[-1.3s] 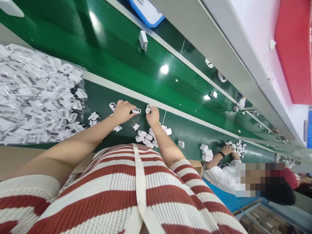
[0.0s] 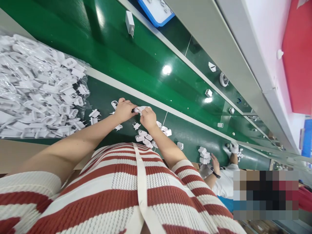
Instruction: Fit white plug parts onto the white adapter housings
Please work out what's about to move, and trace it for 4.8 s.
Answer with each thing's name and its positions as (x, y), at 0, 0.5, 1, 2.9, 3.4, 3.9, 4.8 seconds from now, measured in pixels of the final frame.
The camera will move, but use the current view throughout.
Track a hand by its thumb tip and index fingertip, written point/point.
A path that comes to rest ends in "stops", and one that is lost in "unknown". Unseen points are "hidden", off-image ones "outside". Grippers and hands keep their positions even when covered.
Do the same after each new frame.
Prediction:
white adapter housing: (137, 110) (139, 110) (133, 89) (127, 85) hidden hidden hidden
white adapter housing: (180, 146) (180, 146) (180, 146) (180, 146) (180, 146) (180, 146) (179, 138)
left hand: (137, 112)/(137, 110) (137, 112)/(140, 107) (134, 93)/(132, 89) (137, 89)/(125, 87) unknown
right hand: (143, 114)/(140, 114) (142, 114)/(139, 113) (144, 121)/(141, 118) (121, 111)/(116, 107) (123, 112)/(110, 107) unknown

